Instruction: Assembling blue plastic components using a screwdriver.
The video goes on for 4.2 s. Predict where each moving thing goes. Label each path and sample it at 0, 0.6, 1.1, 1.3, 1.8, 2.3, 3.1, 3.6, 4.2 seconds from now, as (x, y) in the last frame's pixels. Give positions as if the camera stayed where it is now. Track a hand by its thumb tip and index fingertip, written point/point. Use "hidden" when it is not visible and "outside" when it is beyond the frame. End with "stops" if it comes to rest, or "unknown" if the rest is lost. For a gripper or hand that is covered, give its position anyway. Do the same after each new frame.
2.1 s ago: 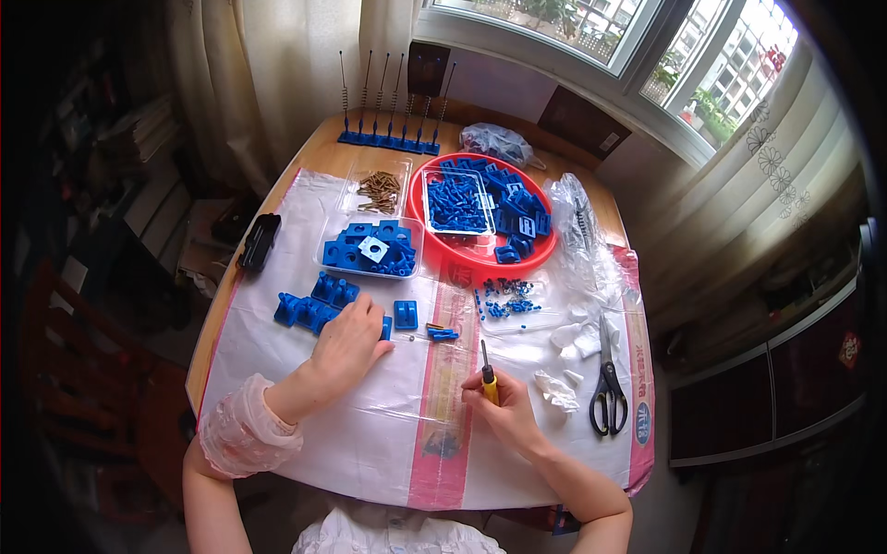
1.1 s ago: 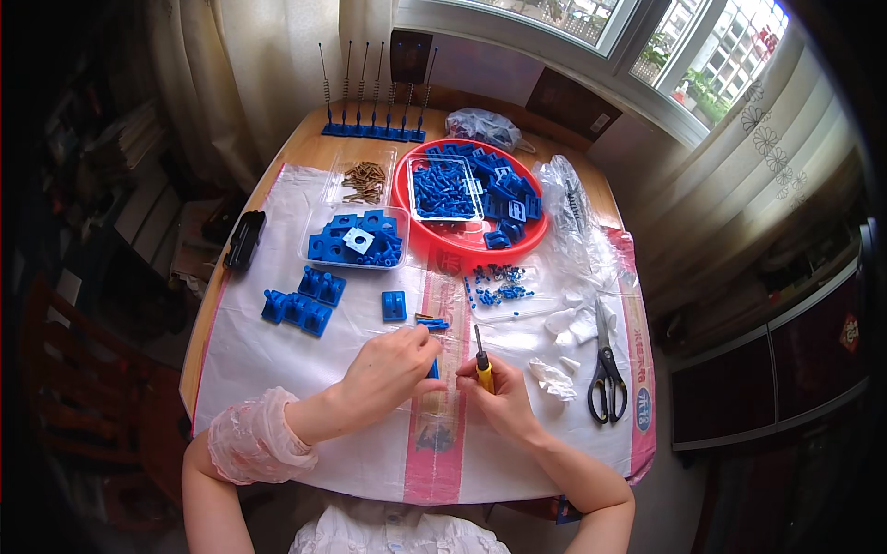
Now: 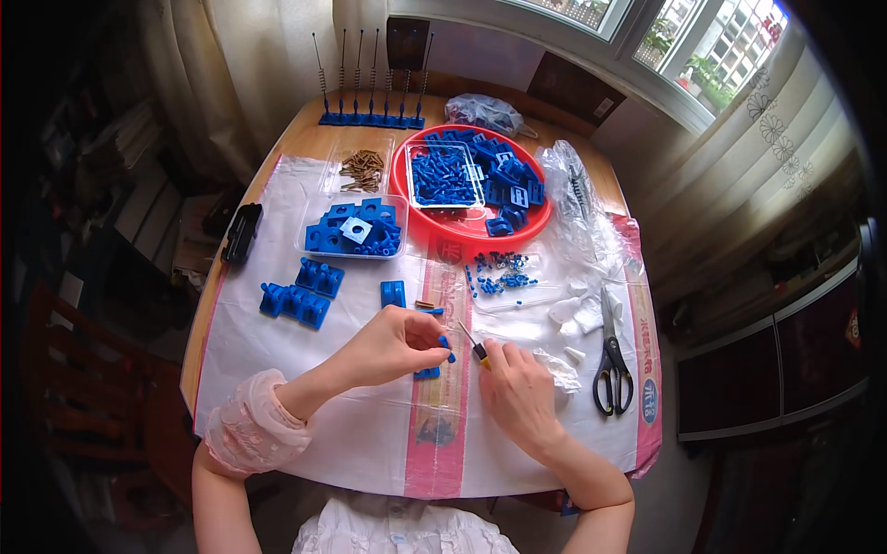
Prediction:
blue square plastic base: (427, 368) (426, 359) (439, 368) (440, 370) (441, 373) stops
blue plastic peg: (446, 349) (466, 355) (454, 370) (453, 372) (452, 370) (451, 368) (450, 365) (438, 353) (442, 356)
left hand: (442, 355)/(446, 346) (425, 369)/(418, 332) (438, 389)/(435, 356) (442, 387)/(444, 356) (443, 392)/(446, 362) (441, 392)/(444, 372) (445, 377)/(450, 368) (432, 353)/(452, 362) (436, 359)/(452, 364)
right hand: (490, 370)/(490, 341) (476, 366)/(477, 357) (463, 374)/(461, 363) (463, 378)/(461, 367) (463, 382)/(459, 373) (459, 382)/(457, 372) (454, 380)/(454, 359) (490, 359)/(488, 336) (479, 363)/(475, 348)

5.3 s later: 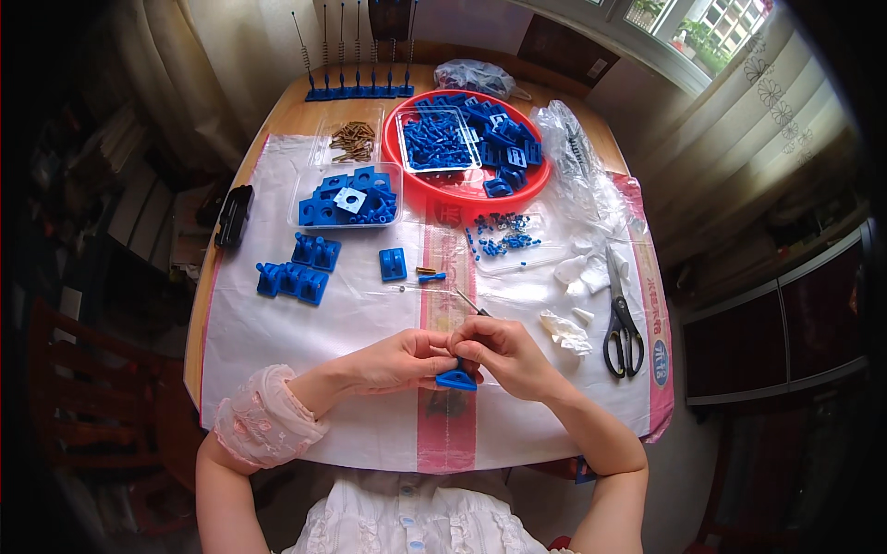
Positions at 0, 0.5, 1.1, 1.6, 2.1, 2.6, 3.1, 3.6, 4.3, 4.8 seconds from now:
blue square plastic base: (456, 378) (455, 379) (449, 360) (457, 340) (457, 348) (437, 309) (458, 329) (459, 335) (465, 335) (467, 334)
blue plastic peg: (459, 363) (460, 364) (468, 341) (480, 327) (482, 332) (460, 353) (486, 323) stops
left hand: (453, 361)/(477, 356) (451, 361)/(474, 357) (443, 331)/(462, 342) (463, 358)/(471, 337) (464, 359)/(474, 339) (446, 321)/(456, 300) (462, 348)/(476, 315) (463, 350)/(480, 319) (471, 353)/(481, 320) (474, 353)/(481, 322)
right hand: (457, 346)/(455, 354) (457, 348)/(456, 354) (467, 342)/(458, 343) (473, 332)/(466, 329) (473, 340)/(467, 335) (458, 352)/(455, 352) (481, 325)/(474, 325) stops

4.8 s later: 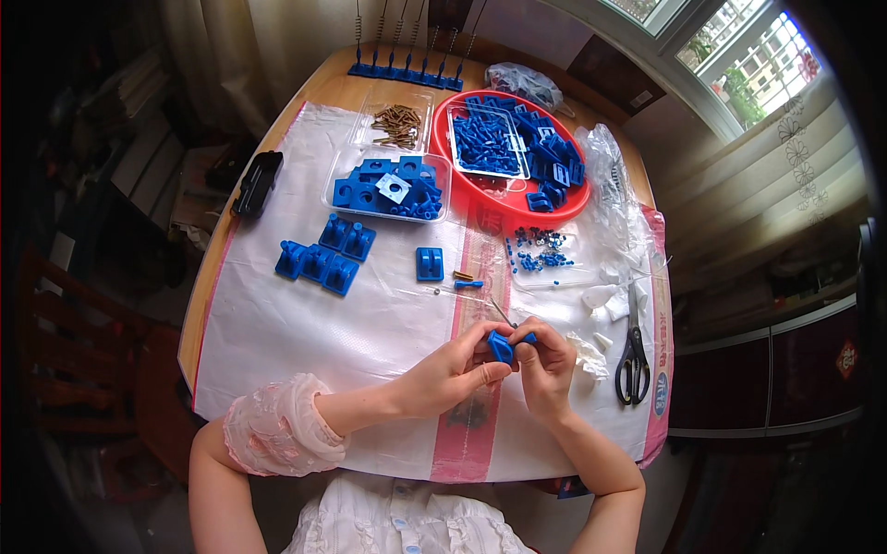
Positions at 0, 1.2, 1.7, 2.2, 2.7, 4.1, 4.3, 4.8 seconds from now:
blue square plastic base: (500, 348) (480, 347) (468, 334) (468, 328) (467, 330) (484, 341) (488, 342) (486, 351)
blue plastic peg: (527, 339) (486, 326) (477, 313) (473, 307) (477, 309) (484, 358) (487, 356) (471, 348)
brass screw: (463, 274) (463, 274) (469, 267) (475, 259) (489, 333) (496, 350) stops
left hand: (507, 369)/(514, 337) (492, 361)/(478, 332) (487, 346)/(467, 320) (484, 339)/(461, 317) (483, 345)/(458, 321) (479, 355)/(494, 324) (478, 354)/(497, 329) (469, 358)/(481, 345)
right hand: (512, 343)/(508, 342) (513, 306)/(512, 302) (464, 274)/(467, 270) (479, 268)/(483, 261) (494, 342)/(499, 332) (499, 357)/(502, 350) (500, 356)/(504, 350) (498, 360)/(506, 359)

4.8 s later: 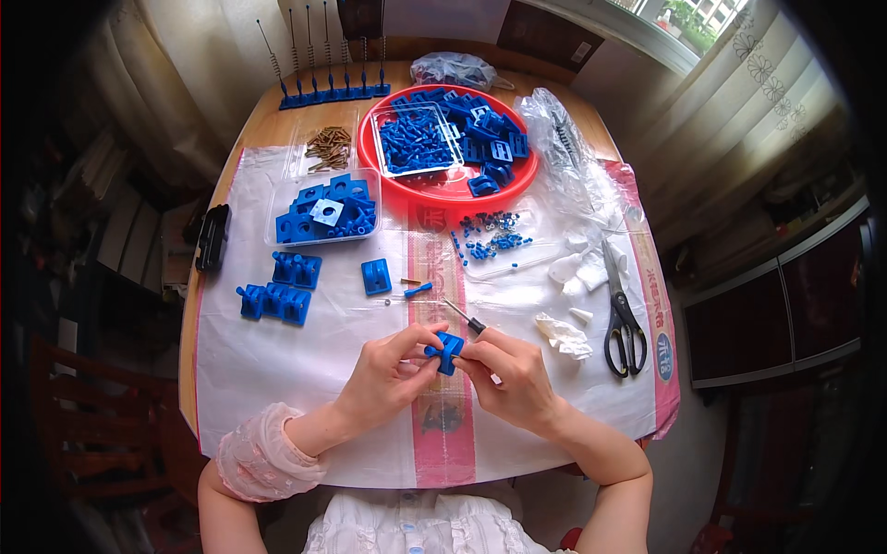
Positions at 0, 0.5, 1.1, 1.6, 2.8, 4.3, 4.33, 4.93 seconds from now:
blue square plastic base: (448, 352) (446, 351) (445, 353) (444, 353) (440, 362) (447, 371) (447, 372) (449, 360)
blue plastic peg: (432, 352) (433, 355) (430, 342) (425, 337) (436, 346) (433, 364) (433, 365) (461, 372)
left hand: (433, 362)/(441, 347) (434, 362)/(441, 351) (434, 355)/(434, 342) (435, 354)/(436, 340) (432, 351)/(441, 346) (443, 371)/(452, 363) (442, 373)/(451, 366) (402, 322)/(406, 304)
right hand: (462, 359)/(467, 357) (457, 363)/(462, 359) (460, 362)/(463, 355) (471, 358)/(473, 348) (453, 372)/(463, 374) (449, 377)/(458, 355) (451, 378)/(457, 353) (461, 375)/(460, 350)

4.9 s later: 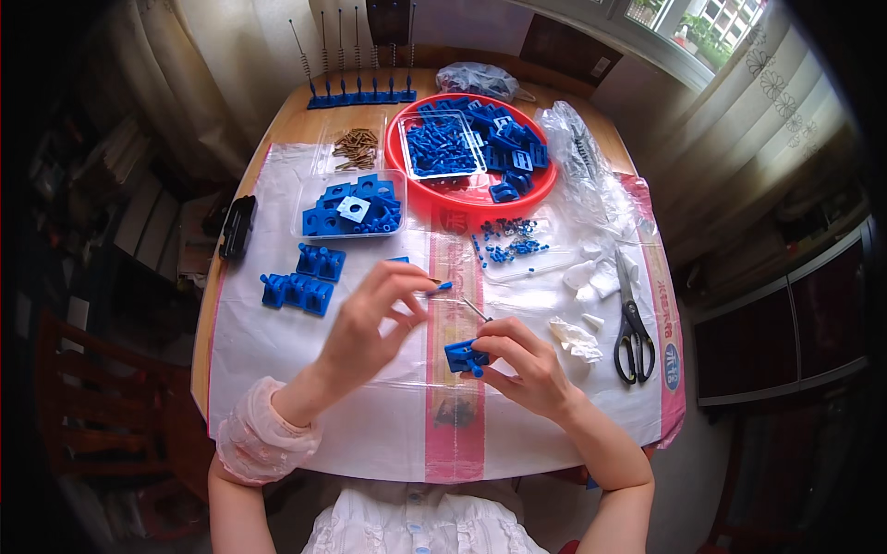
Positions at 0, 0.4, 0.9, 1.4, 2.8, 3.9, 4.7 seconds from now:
yellow-handled screwdriver: (489, 321) (489, 321) (489, 321) (489, 321) (489, 321) (486, 333) (480, 342)
blue square plastic base: (464, 356) (455, 372) (455, 366) (460, 364) (461, 345) (427, 290) (424, 288)
blue plastic peg: (475, 368) (464, 387) (463, 381) (463, 375) (467, 334) (416, 276) hidden
small metal nut: (407, 299) (408, 299) (422, 305) (456, 349) hidden hidden hidden
left hand: (421, 316)/(427, 298) (401, 305)/(403, 300) (417, 312)/(413, 305) (452, 357)/(455, 347) (458, 359)/(465, 336) (422, 305)/(418, 284) (425, 308)/(419, 278)
right hand: (475, 372)/(476, 346) (469, 387)/(465, 362) (471, 382)/(468, 358) (470, 374)/(467, 352) (467, 358)/(471, 335) (492, 345)/(500, 330) (485, 349)/(491, 332)

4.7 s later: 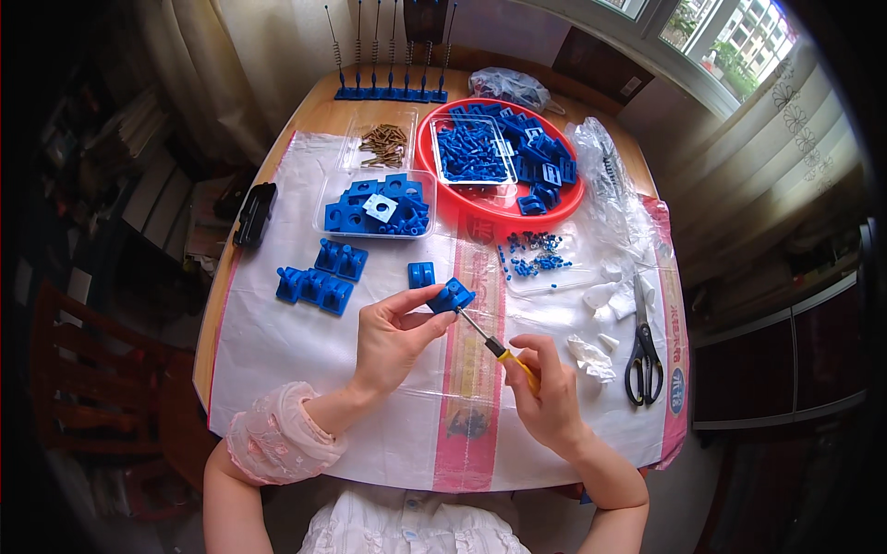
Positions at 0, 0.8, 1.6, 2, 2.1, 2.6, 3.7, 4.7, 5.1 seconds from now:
yellow-handled screwdriver: (504, 356) (499, 345) (493, 343) (492, 340) (491, 339) (488, 339) (485, 335) stops
blue square plastic base: (450, 296) (445, 290) (439, 281) (438, 280) (438, 281) (436, 279) hidden (432, 274) (433, 274)
brass screw: (459, 309) (455, 301) (448, 293) (446, 293) (447, 292) (445, 291) hidden (440, 285) (442, 286)
left hand: (450, 316)/(445, 285) (445, 310)/(440, 278) (440, 303)/(435, 272) stops

